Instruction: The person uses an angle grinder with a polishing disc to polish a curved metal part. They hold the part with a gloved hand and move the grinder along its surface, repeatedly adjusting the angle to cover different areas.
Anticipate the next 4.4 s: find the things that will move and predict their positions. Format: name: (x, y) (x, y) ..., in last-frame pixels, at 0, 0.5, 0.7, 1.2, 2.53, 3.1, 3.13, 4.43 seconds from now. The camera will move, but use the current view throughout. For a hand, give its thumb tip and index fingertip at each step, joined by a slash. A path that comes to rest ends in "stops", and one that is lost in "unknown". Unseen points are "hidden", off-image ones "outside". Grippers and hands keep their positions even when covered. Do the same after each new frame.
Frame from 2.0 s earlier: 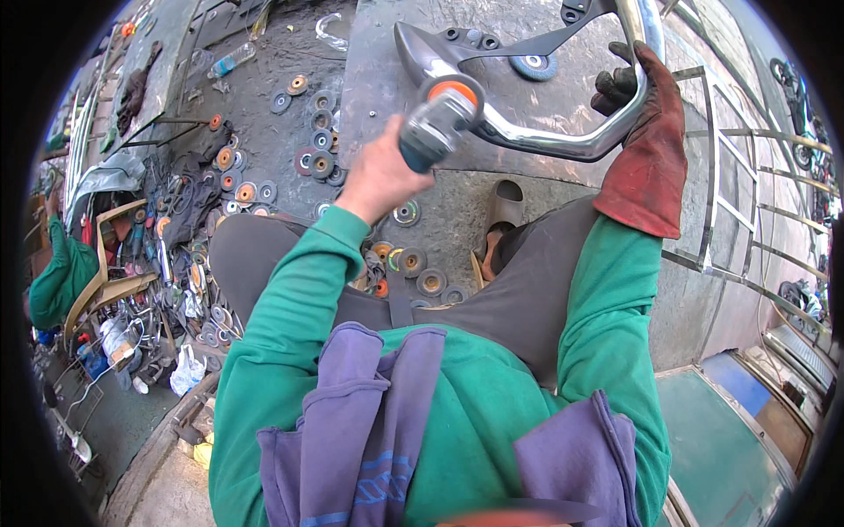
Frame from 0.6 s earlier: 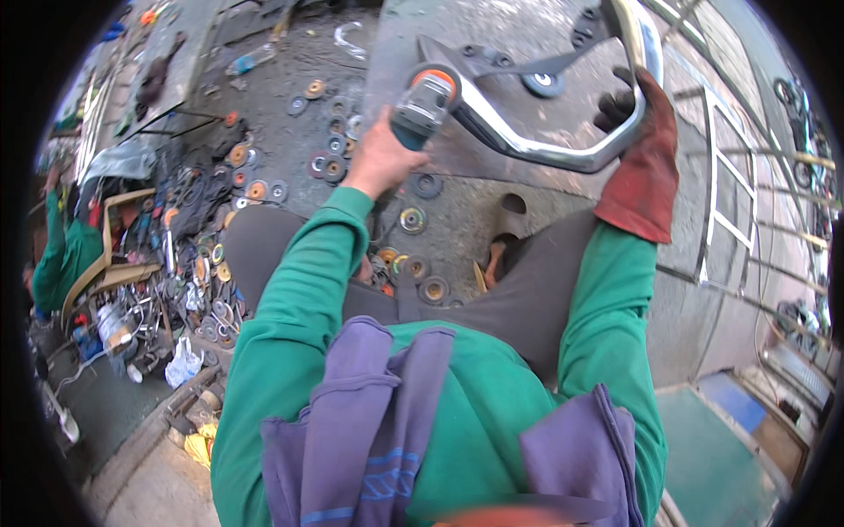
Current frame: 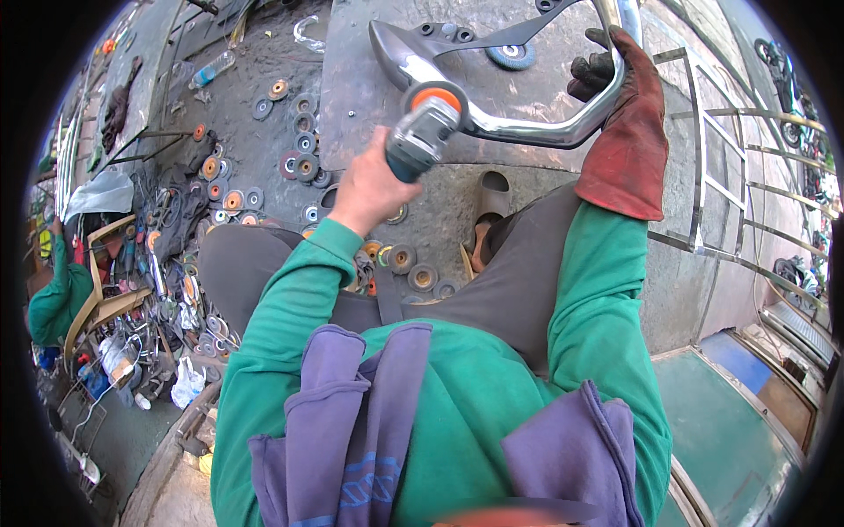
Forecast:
angle grinder with orange disc: (421, 137) (447, 147) (423, 134) (403, 122) (401, 118) (362, 83) (368, 85) (321, 119)
curved chrome grab bar: (547, 133) (547, 135) (542, 136) (536, 134) (539, 135) (538, 133) (538, 133) (551, 150)
left hand: (417, 181)/(394, 136) (429, 191)/(411, 145) (418, 179)/(395, 136) (399, 166)/(368, 122) (391, 162)/(363, 115) (379, 132)/(344, 93) (380, 135)/(347, 95) (351, 165)/(322, 133)
right hand: (621, 30)/(597, 35) (621, 33)/(597, 38) (621, 35)/(598, 40) (618, 36)/(592, 43) (619, 35)/(594, 40) (620, 36)/(595, 41) (621, 37)/(596, 42) (632, 101)/(616, 77)

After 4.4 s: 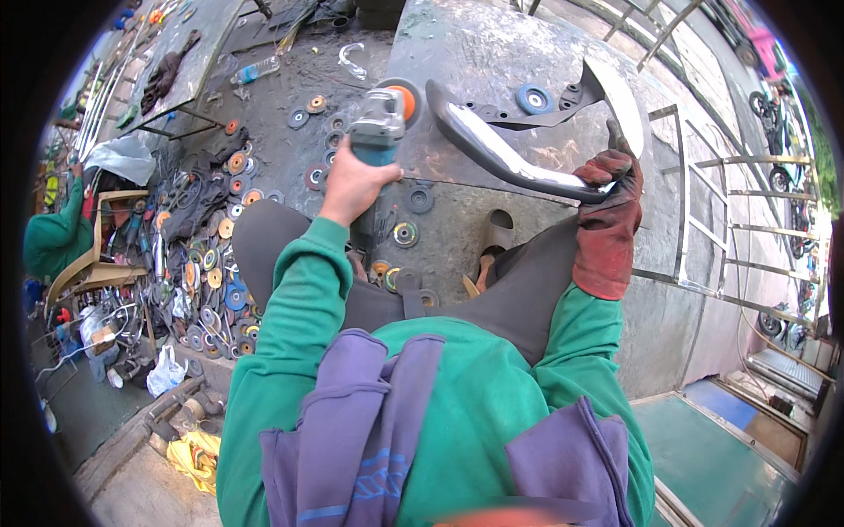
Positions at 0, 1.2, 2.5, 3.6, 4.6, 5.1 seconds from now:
angle grinder with orange disc: (378, 126) (447, 145) (457, 162) (451, 156) (411, 128) (447, 166)
curved chrome grab bar: (561, 183) (574, 190) (563, 192) (553, 189) (547, 185) (544, 189)
left hand: (398, 170)/(374, 140) (444, 189)/(418, 145) (446, 207)/(428, 162) (443, 203)/(420, 153) (420, 174)/(396, 137) (437, 208)/(423, 162)
right hand: (627, 144)/(616, 125) (627, 138)/(621, 157) (623, 132)/(609, 118) (617, 132)/(609, 145) (615, 134)/(603, 117) (614, 135)/(602, 120)

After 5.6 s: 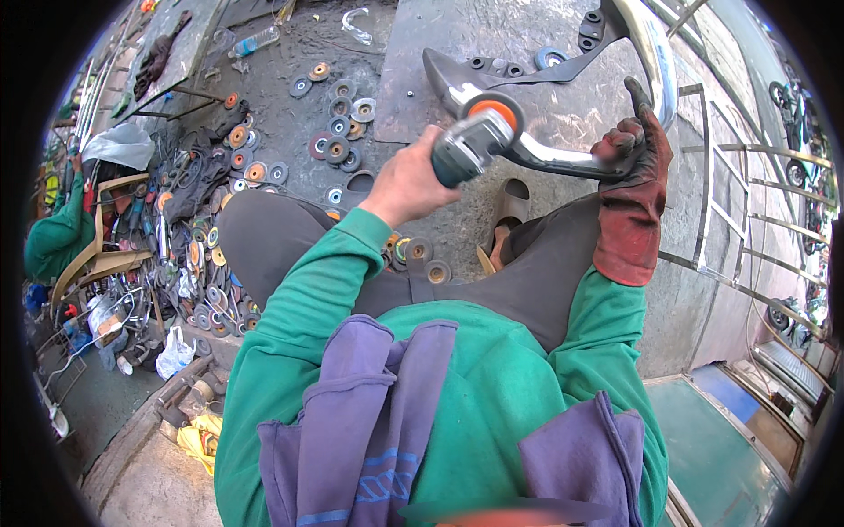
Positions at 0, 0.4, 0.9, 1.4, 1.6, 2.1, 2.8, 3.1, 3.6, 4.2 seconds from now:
angle grinder with orange disc: (470, 145) (427, 96) (449, 116) (479, 149) (448, 110) (472, 142) (446, 116) (419, 91) (423, 87) (436, 103)
left hand: (453, 185)/(437, 136) (438, 144)/(412, 107) (448, 164)/(425, 120) (458, 187)/(445, 138) (449, 159)/(426, 116) (456, 180)/(439, 133) (442, 157)/(421, 115) (434, 138)/(415, 102) (436, 136)/(419, 100) (442, 152)/(418, 111)

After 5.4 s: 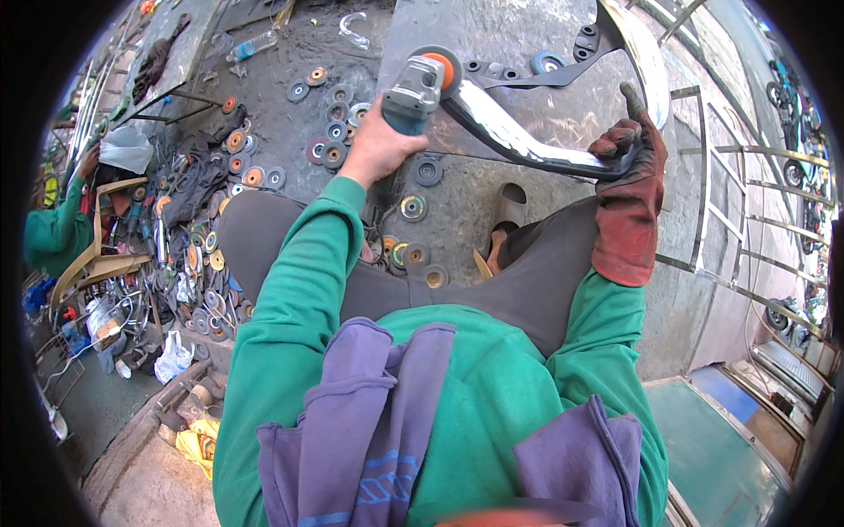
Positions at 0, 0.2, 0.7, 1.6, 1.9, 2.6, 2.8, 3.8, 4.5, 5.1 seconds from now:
angle grinder with orange disc: (414, 94) (439, 113) (429, 101) (427, 95) (476, 141) (450, 117) (415, 84) (426, 102) (415, 82) (432, 102)
left hand: (428, 142)/(405, 104) (439, 162)/(421, 119) (438, 150)/(417, 112) (436, 143)/(412, 107) (458, 181)/(441, 137) (441, 164)/(424, 118) (426, 130)/(403, 92) (434, 151)/(415, 111) (433, 128)/(418, 100) (444, 152)/(418, 113)

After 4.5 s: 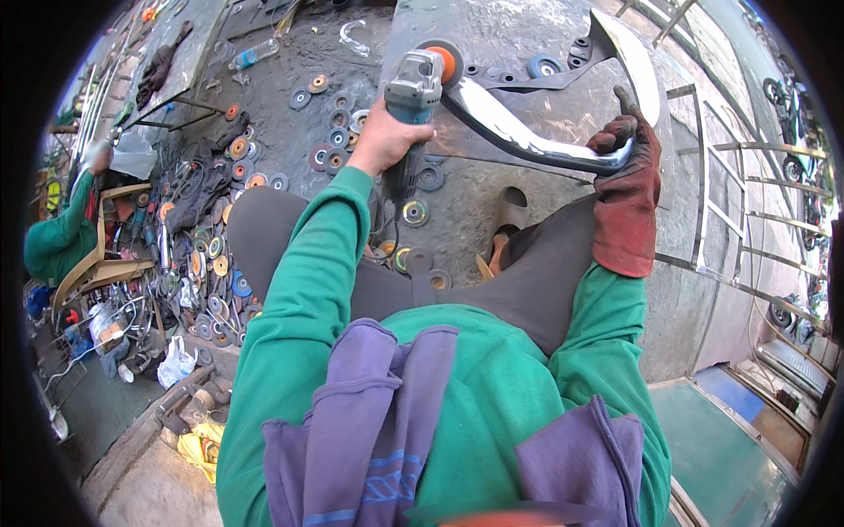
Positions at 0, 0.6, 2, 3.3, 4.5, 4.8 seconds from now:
angle grinder with orange disc: (415, 87) (432, 106) (480, 149) (435, 127) (474, 146) (418, 98)
left hand: (433, 132)/(418, 105) (444, 155)/(419, 117) (465, 199)/(444, 145) (438, 174)/(413, 136) (451, 182)/(439, 136) (433, 147)/(415, 114)

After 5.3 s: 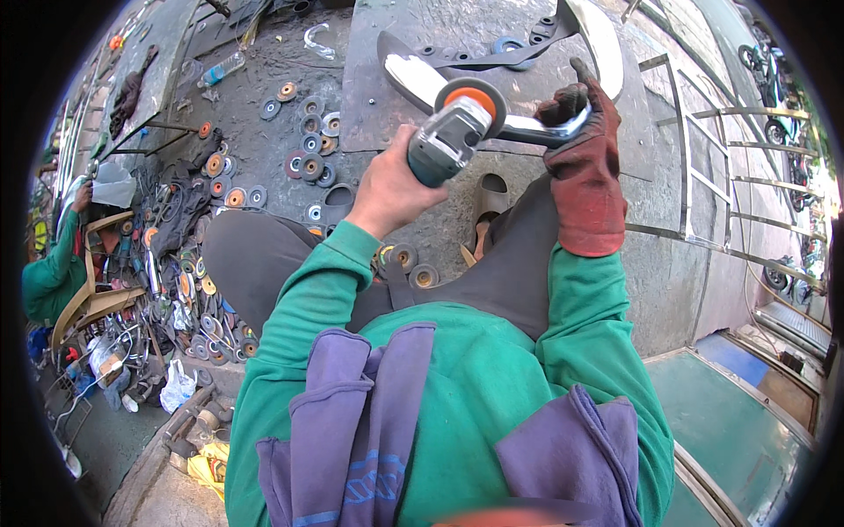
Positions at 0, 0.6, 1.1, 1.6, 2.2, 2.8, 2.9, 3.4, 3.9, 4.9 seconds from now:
angle grinder with orange disc: (448, 140) (402, 132) (395, 119) (398, 127) (395, 122) (409, 133) (412, 136) (412, 126) (387, 94) (377, 80)
curved chrome grab bar: (530, 130) (494, 119) (492, 123) (492, 122) (491, 125) (497, 122) stops
left hand: (436, 184)/(418, 137) (406, 176)/(378, 139) (406, 167)/(378, 132) (404, 176)/(375, 134) (402, 172)/(371, 133) (407, 180)/(377, 139) (408, 181)/(380, 141) (407, 174)/(380, 132) (397, 143)/(372, 108) (386, 124)/(361, 92)
right hand: (586, 75)/(571, 62) (562, 72)/(539, 69) (555, 73)/(544, 55) (557, 71)/(536, 62) (559, 72)/(542, 60) (561, 71)/(549, 57) (562, 72)/(549, 58) (565, 71)/(551, 61) (564, 66)/(549, 54) (563, 64)/(544, 54)

